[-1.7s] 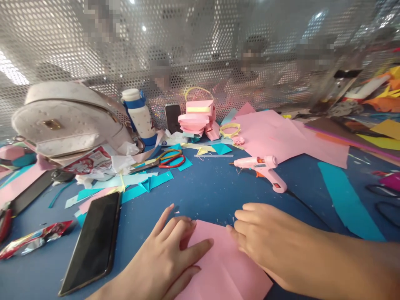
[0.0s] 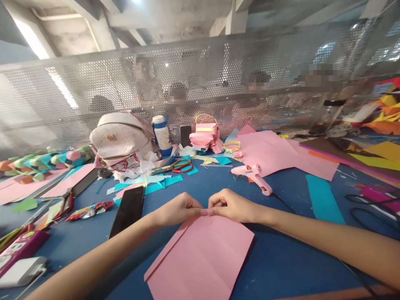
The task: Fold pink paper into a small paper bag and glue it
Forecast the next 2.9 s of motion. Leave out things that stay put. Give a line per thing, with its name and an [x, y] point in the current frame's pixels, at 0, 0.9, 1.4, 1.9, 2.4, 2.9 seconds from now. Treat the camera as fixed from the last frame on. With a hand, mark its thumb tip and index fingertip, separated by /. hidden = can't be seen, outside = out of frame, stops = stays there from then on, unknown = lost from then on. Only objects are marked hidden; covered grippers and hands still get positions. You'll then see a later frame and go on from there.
creased pink paper sheet: [201, 258] [192, 237] [191, 228] [189, 245] [192, 193] [179, 215]
left hand: [210, 211]/[190, 220] [195, 208]/[177, 214] [173, 196]/[168, 200] [192, 201]/[194, 204] [186, 215]/[200, 214] [189, 254]/[200, 243]
right hand: [205, 213]/[216, 217] [206, 209]/[215, 212] [208, 205]/[219, 206] [207, 203]/[200, 204] [218, 188]/[215, 192] [209, 230]/[216, 234]

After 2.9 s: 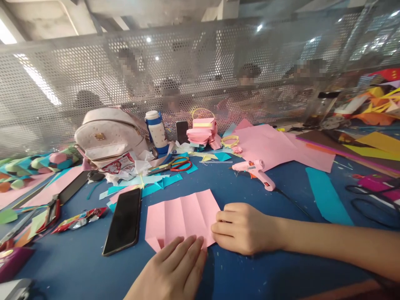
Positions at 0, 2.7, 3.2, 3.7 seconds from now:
right hand: [217, 234]/[224, 237] [201, 224]/[208, 222] [201, 224]/[207, 222] [202, 213]/[206, 214]

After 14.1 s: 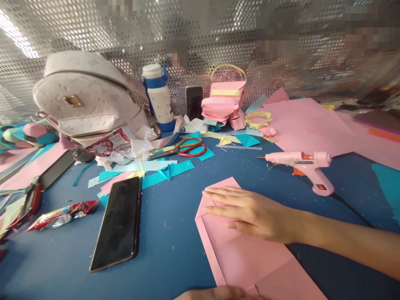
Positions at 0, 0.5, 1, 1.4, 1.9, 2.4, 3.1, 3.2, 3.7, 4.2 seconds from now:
creased pink paper sheet: [250, 254] [261, 279] [214, 287] outside [229, 282] [224, 277] [221, 282] stops
right hand: [228, 226]/[204, 211] [216, 212]/[198, 203] [216, 192]/[213, 194] [244, 225]/[233, 214] [246, 211]/[238, 213] [245, 202]/[238, 205] [242, 208]/[245, 219] [242, 210]/[253, 223] [248, 215]/[274, 222] [259, 215]/[285, 226]

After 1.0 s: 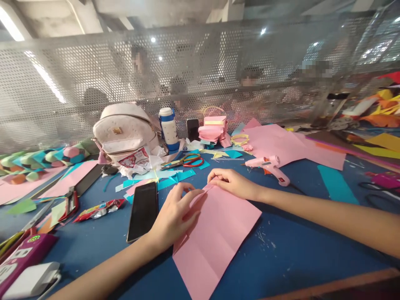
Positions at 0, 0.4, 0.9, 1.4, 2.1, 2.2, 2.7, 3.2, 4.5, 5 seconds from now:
creased pink paper sheet: [214, 235] [217, 242] [222, 231] [219, 228] [218, 230] [217, 228] [217, 222] [217, 219] [226, 231] [226, 220]
left hand: [195, 209]/[205, 193] [198, 210]/[206, 203] [201, 207]/[205, 205] [192, 213]/[203, 201] [194, 194]/[193, 200] [191, 189]/[188, 204] [188, 181]/[185, 205] [184, 182]/[181, 206] [197, 206]/[203, 206] [189, 212]/[194, 213]
right hand: [211, 180]/[210, 184] [229, 198]/[223, 193] [231, 191]/[226, 195] [229, 186]/[226, 190] [228, 189]/[231, 199] [228, 190]/[236, 201] [230, 190]/[247, 196] [234, 187]/[252, 196] [225, 207]/[213, 202] [232, 200]/[231, 195]

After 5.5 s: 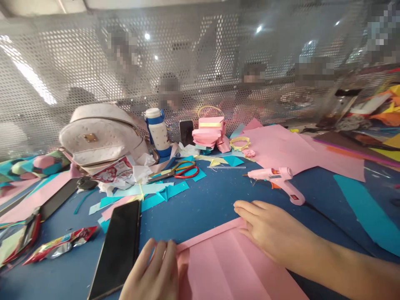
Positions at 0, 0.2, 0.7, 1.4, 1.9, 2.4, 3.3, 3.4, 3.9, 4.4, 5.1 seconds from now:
creased pink paper sheet: [230, 271] [232, 281] outside outside [235, 268] [237, 282] [246, 282] [245, 287] outside [202, 261] [209, 255]
left hand: [177, 261]/[188, 247] [188, 241]/[193, 238] [199, 238]/[196, 249] [177, 251]/[177, 268] [190, 270]/[188, 239] [205, 280]/[200, 234] [152, 217]/[132, 233] [154, 222]/[133, 235] [187, 256]/[183, 235] [163, 198]/[167, 206] unknown
right hand: [240, 228]/[249, 238] [231, 225]/[238, 227] [204, 241]/[206, 240] [260, 241]/[263, 247] [273, 221]/[278, 229] outside/[209, 241] [298, 217]/[329, 220] [299, 223]/[329, 224] [268, 227]/[284, 221] [271, 203]/[241, 185] [246, 214]/[238, 197]

